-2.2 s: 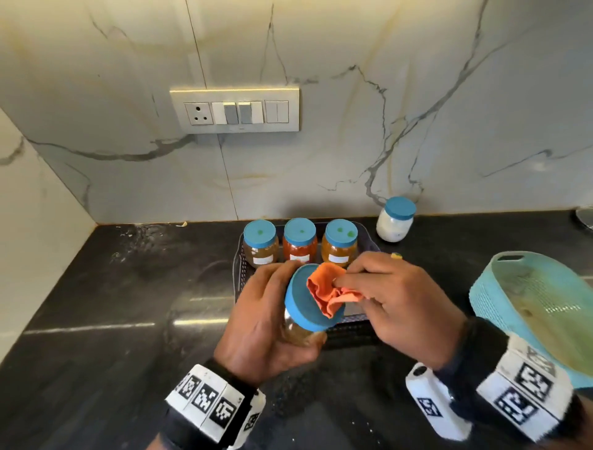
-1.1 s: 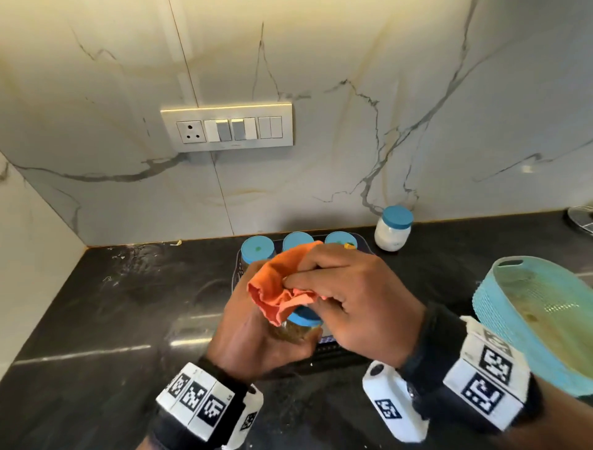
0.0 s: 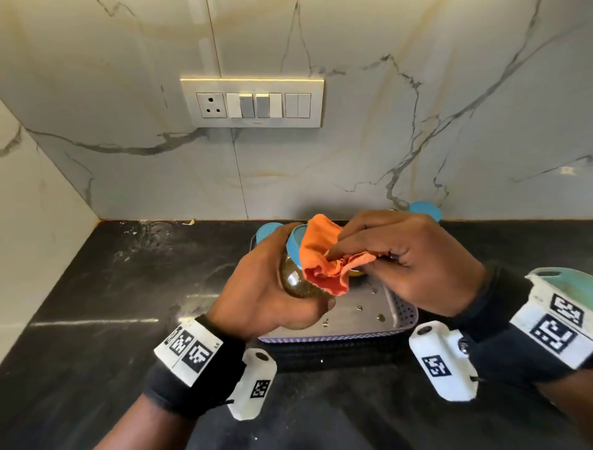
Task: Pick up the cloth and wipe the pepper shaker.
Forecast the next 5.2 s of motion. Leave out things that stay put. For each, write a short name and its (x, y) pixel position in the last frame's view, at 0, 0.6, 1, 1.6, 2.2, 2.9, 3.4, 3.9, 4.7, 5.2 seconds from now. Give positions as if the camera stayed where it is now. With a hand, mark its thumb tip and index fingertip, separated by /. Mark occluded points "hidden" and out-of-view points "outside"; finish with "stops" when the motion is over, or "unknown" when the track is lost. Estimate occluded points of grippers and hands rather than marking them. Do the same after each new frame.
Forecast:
orange cloth: (326, 255) (320, 232) (372, 260) (316, 271) (398, 247) (358, 247) (377, 244) (381, 240) (371, 235) (379, 241)
blue-lidded jar of tan coriander powder: (301, 269) (320, 288) (321, 281) (324, 305) (300, 265) (317, 251) (326, 252) (325, 250) (317, 238) (324, 239)
left hand: (331, 301)/(321, 232) (342, 278)/(329, 238) (348, 290)/(323, 234) (339, 326)/(307, 213) (309, 262)/(291, 225) (326, 235)/(307, 207) (326, 236)/(315, 204) (322, 233)/(318, 202) (329, 221)/(318, 212) (325, 215)/(332, 207)
right hand: (351, 257)/(327, 247) (341, 244)/(319, 240) (364, 244)/(359, 233) (334, 274)/(320, 269) (414, 218)/(407, 201) (355, 216)/(344, 203) (368, 213)/(362, 201) (378, 206)/(369, 194) (371, 206)/(361, 194) (381, 208)/(370, 192)

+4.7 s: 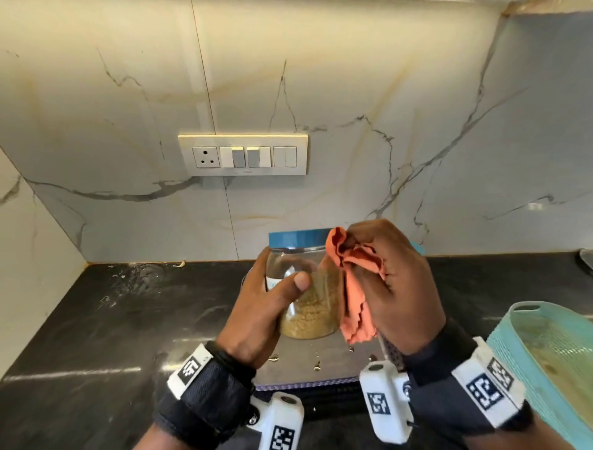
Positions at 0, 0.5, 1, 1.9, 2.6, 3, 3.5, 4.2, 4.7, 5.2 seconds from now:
orange cloth: (353, 281) (360, 287) (320, 332) (343, 309) (351, 294) (358, 294) (314, 327) (326, 336) (339, 343) (365, 351)
blue-lidded jar of tan coriander powder: (304, 284) (309, 285) (304, 279) (288, 264) (304, 286) (307, 294) (294, 292) (288, 294) (288, 285) (314, 301)
left hand: (313, 270)/(305, 257) (309, 265)/(317, 253) (312, 268)/(303, 249) (280, 236)/(291, 235) (308, 269)/(300, 254) (301, 275)/(302, 255) (278, 260)/(286, 254) (282, 255)/(291, 258) (278, 256)/(305, 252) (329, 264)/(317, 251)
right hand: (351, 254)/(341, 243) (360, 256)/(350, 241) (318, 327)/(313, 312) (344, 289)/(327, 281) (346, 273)/(332, 259) (355, 265)/(344, 255) (315, 336)/(311, 310) (328, 337)/(316, 318) (337, 327)/(327, 311) (365, 333)/(348, 325)

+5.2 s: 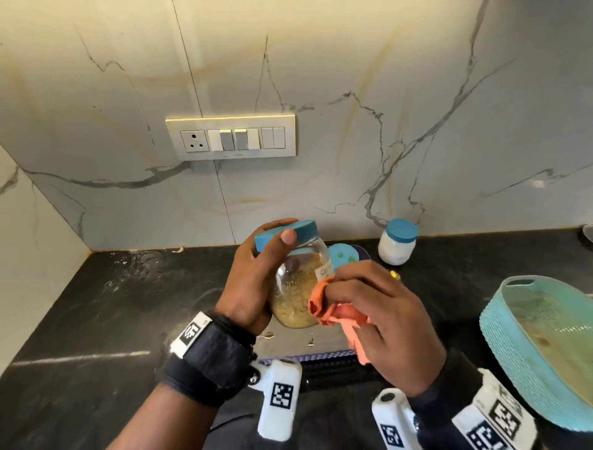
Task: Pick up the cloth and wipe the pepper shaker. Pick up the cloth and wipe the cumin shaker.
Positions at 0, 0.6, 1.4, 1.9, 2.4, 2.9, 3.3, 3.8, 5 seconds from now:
orange cloth: (339, 317) (438, 338) (588, 371) outside outside (563, 348) (442, 362) (375, 352) (373, 344)
blue-lidded jar of tan coriander powder: (295, 274) (366, 279) (452, 247) (451, 240) (441, 248) stops
blue-lidded jar of brown garam masala: hidden (261, 276) (261, 276) (261, 276) (261, 276) (261, 276) (261, 276) (261, 276) (277, 284)
left hand: (303, 234)/(299, 226) (383, 230)/(362, 218) (462, 243)/(482, 219) (448, 232)/(473, 227) (433, 239)/(458, 236) (415, 226)/(424, 209) (293, 277)/(292, 257) (245, 292)/(222, 246) (291, 303)/(273, 251)
right hand: (339, 300)/(324, 293) (437, 302)/(416, 290) (575, 339)/(572, 324) outside outside (558, 325)/(555, 308) (434, 327)/(429, 314) (373, 323)/(371, 303) (364, 318)/(359, 295)

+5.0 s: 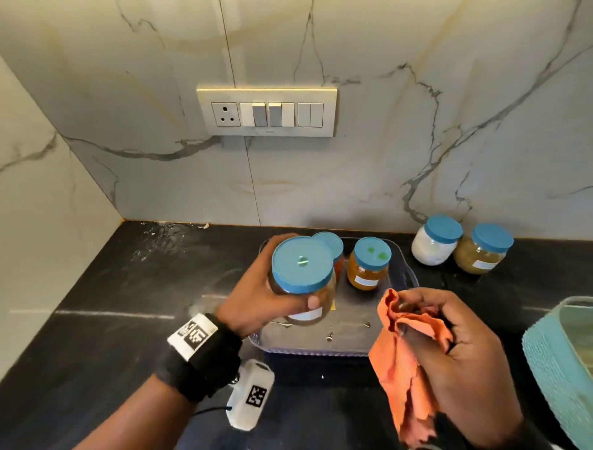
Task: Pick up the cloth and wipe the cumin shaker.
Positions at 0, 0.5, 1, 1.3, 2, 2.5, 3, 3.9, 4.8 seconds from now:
orange cloth: (406, 364) (457, 391) (591, 417) outside (559, 387) (438, 358) (384, 360) (464, 359) (395, 341)
blue-lidded jar of brown garam masala: (302, 279) (394, 355) (481, 372) (495, 357) (495, 404) (393, 360) (373, 341) (346, 333) (342, 344)
left hand: (316, 304)/(301, 243) (440, 411)/(415, 310) (552, 447)/(518, 338) (576, 444)/(534, 330) outside/(558, 358) (442, 427)/(417, 313) (411, 406)/(397, 304) (390, 372)/(357, 293) (354, 308)/(359, 294)
right hand: (397, 331)/(395, 306) (460, 377)/(434, 358) (588, 401)/(555, 380) outside/(573, 427) (560, 385)/(528, 363) (435, 350)/(411, 331) (384, 354)/(370, 336) (436, 332)/(428, 316) (396, 318)/(376, 305)

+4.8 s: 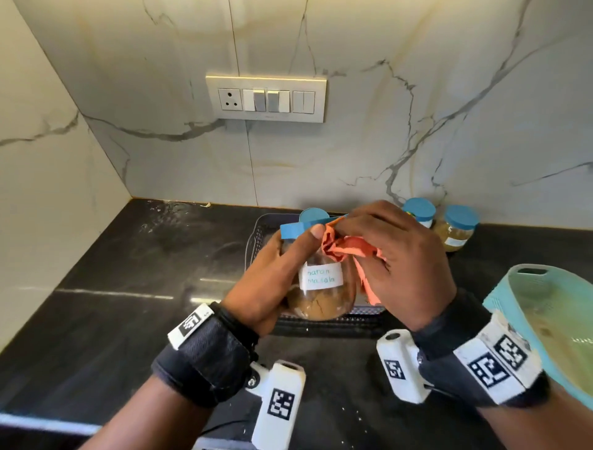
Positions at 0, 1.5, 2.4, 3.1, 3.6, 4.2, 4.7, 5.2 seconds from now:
orange cloth: (352, 254) (372, 278) (362, 310) (366, 303) (382, 287) (351, 328) (364, 318) (362, 300)
blue-lidded jar of brown garam masala: (317, 271) (322, 268) (322, 270) (318, 271) (324, 282) (327, 259) (324, 260) (313, 252)
left hand: (322, 229)/(331, 231) (328, 243)/(323, 225) (320, 238)/(321, 238) (323, 242)/(318, 231) (322, 250)/(320, 235) (341, 245)/(318, 223) (328, 236)/(322, 227) (311, 227)/(310, 221)
right hand: (353, 238)/(339, 227) (366, 246)/(358, 233) (361, 290)/(348, 277) (360, 284)/(348, 270) (373, 261)/(362, 251) (350, 310)/(336, 299) (366, 302)/(351, 295) (359, 281)/(349, 272)

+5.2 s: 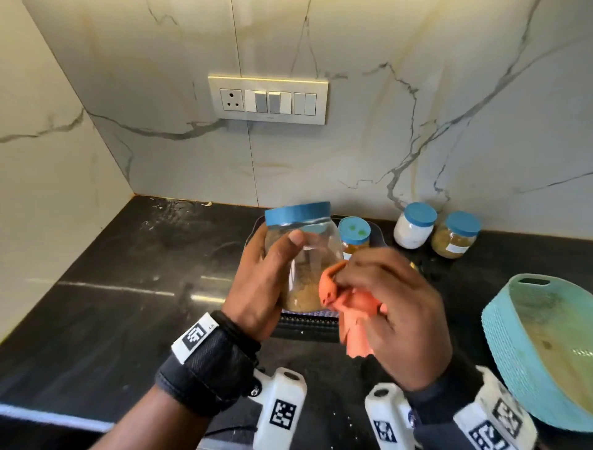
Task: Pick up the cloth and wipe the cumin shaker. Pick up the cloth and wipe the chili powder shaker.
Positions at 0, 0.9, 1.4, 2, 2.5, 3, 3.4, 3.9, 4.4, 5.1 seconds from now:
orange cloth: (350, 308) (359, 275) (363, 279) (348, 301) (353, 286) (354, 290) (346, 336) (430, 357) (587, 355) (577, 335)
blue-lidded jar of brown garam masala: (304, 257) (312, 274) (309, 267) (303, 295) (304, 291) (312, 283) (297, 260) (384, 253) (468, 242) (435, 266)
left hand: (301, 232)/(303, 225) (319, 248)/(311, 228) (305, 232)/(301, 222) (318, 273)/(305, 237) (311, 264)/(299, 225) (304, 282)/(310, 225) (275, 277)/(306, 200) (367, 263)/(422, 232) (449, 239)/(494, 229) (417, 252)/(460, 261)
right hand: (349, 288)/(338, 279) (353, 249)/(340, 239) (360, 253)/(350, 233) (348, 284)/(330, 272) (346, 268)/(332, 256) (350, 272)/(338, 258) (359, 325)/(331, 311) (427, 346)/(416, 323) (580, 336)/(574, 324) (567, 320)/(568, 305)

